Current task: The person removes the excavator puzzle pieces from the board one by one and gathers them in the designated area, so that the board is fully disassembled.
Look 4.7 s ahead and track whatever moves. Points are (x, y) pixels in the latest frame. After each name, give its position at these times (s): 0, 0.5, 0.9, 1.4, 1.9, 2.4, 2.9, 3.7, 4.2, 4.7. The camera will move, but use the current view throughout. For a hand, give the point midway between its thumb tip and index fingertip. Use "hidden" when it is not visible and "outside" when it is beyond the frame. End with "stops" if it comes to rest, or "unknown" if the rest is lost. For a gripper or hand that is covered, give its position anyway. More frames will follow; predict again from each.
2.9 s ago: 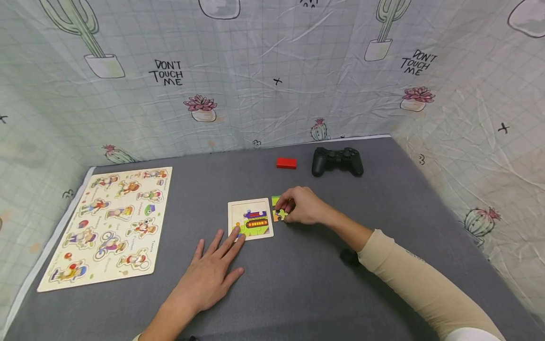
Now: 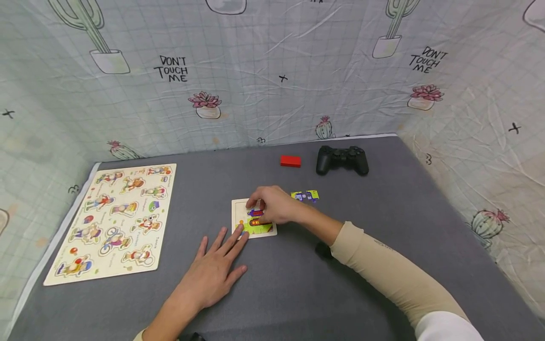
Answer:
purple and red jigsaw piece: (255, 215) (254, 215) (255, 215) (254, 215) (254, 214) (254, 214) (254, 213) (263, 210) (274, 211) (286, 211)
right hand: (251, 215) (250, 217) (251, 217) (252, 218) (251, 218) (249, 219) (248, 219) (259, 215) (271, 213) (284, 212)

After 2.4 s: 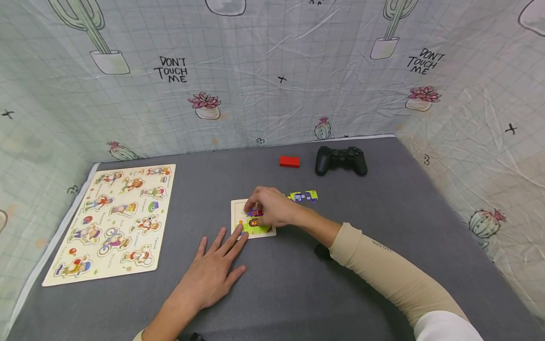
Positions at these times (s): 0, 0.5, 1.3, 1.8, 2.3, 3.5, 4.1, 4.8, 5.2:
purple and red jigsaw piece: (254, 214) (254, 213) (263, 211) (273, 211) (285, 211) (298, 212) stops
right hand: (248, 219) (247, 220) (258, 215) (270, 213) (283, 213) (294, 213) stops

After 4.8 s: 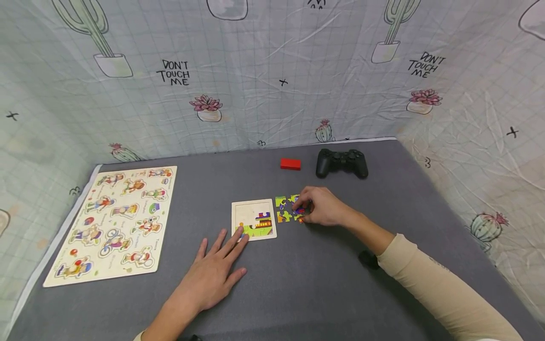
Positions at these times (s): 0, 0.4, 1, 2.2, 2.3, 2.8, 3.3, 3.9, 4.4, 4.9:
right hand: (296, 216) (295, 216) (290, 211) (261, 219) stops

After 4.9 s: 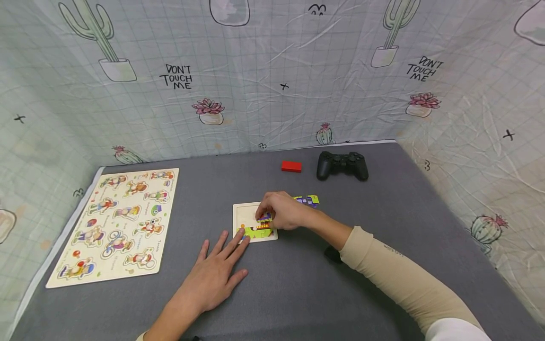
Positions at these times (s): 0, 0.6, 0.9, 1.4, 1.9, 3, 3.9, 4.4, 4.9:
purple striped jigsaw edge piece: (266, 219) (266, 218) (267, 216) (278, 216) (293, 214) (314, 213) stops
right hand: (262, 222) (263, 222) (265, 221) (276, 218) (291, 216) (314, 215) stops

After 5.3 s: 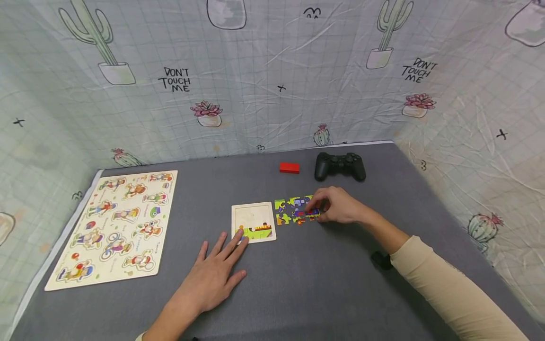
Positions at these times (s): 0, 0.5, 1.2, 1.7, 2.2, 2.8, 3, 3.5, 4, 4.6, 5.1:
lime green jigsaw corner piece with a blue patch: (244, 233) (244, 233) (244, 233) (242, 234) (241, 234) (240, 234) (241, 234) (240, 233) (246, 231) (257, 230) (267, 229)
right hand: (310, 217) (290, 217) (247, 229) (243, 234) (243, 234) (242, 233) (241, 234) (241, 233) (247, 231) (259, 228) (268, 229)

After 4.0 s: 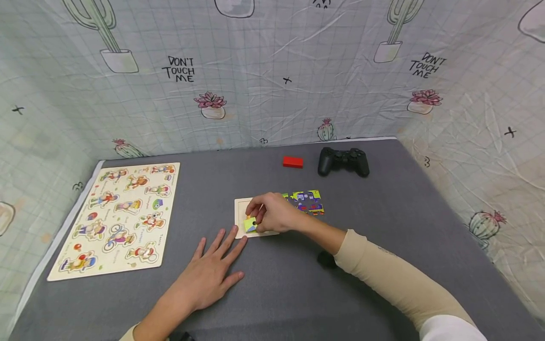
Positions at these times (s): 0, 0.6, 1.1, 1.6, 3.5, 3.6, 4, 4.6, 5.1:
lime green jigsaw corner piece with a blue patch: (250, 224) (261, 223) (271, 223) (283, 225) (288, 229) (288, 229) (288, 229) hidden hidden
right hand: (251, 224) (263, 222) (272, 223) (284, 225) (289, 229) (289, 229) (288, 228) (265, 225) (256, 226)

